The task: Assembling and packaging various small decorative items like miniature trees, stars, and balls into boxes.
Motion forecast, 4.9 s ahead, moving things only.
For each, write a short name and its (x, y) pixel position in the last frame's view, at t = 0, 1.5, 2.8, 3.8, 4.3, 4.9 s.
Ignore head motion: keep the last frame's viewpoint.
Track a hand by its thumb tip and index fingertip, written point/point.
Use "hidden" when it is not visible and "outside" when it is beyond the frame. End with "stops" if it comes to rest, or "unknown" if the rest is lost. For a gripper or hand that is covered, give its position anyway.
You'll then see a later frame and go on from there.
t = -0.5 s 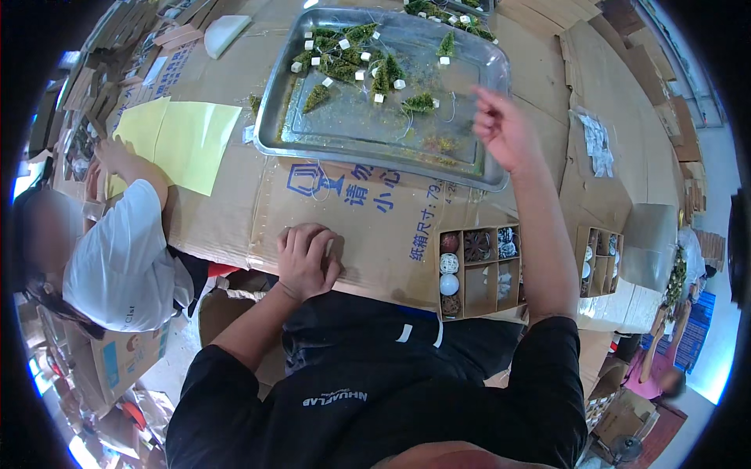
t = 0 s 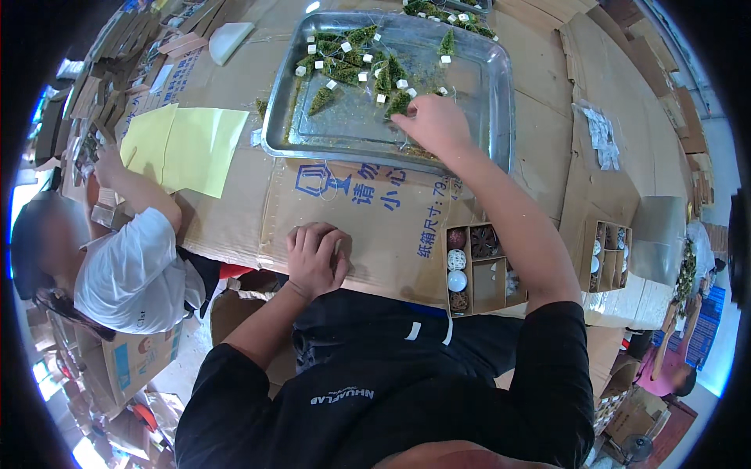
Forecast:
small bunch of miniature trees: (401, 103) (507, 305) (471, 284) (468, 277) stops
left hand: (341, 254)/(341, 232) (502, 280)/(509, 286) (454, 300)/(478, 266) (360, 241)/(347, 212) (359, 243)/(354, 218) (363, 243)/(363, 226)
right hand: (398, 118)/(414, 119) (537, 297)/(539, 291) (472, 262)/(470, 258) (383, 65)/(385, 65) (517, 30)/(508, 32) (406, 22)/(410, 25)

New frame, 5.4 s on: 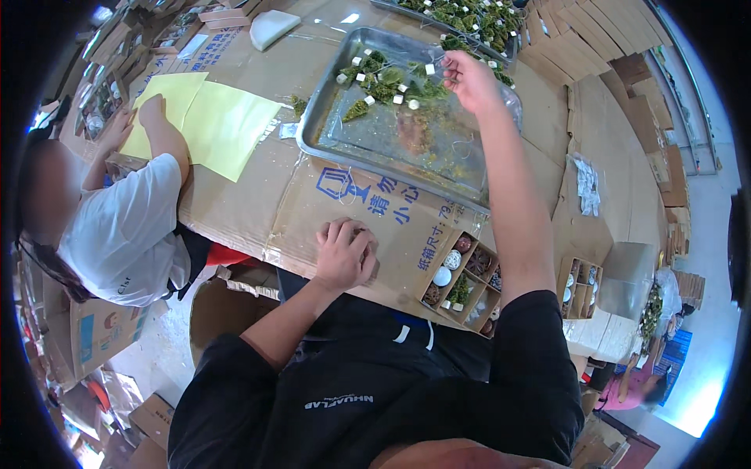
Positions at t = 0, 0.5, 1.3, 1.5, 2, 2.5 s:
bunch of miniature trees with strings: (429, 87) (436, 155) (502, 228) (512, 252) (489, 248) (477, 259)
left hand: (370, 251)/(370, 240) (368, 242)/(368, 233) (502, 193)/(514, 184) (501, 236)/(514, 218) (485, 251)/(485, 229) (464, 252)/(479, 231)
right hand: (445, 53)/(444, 58) (452, 116)/(446, 119) (555, 201)/(541, 197) (549, 204)/(536, 203) (527, 219)/(519, 215) (514, 249)/(503, 248)

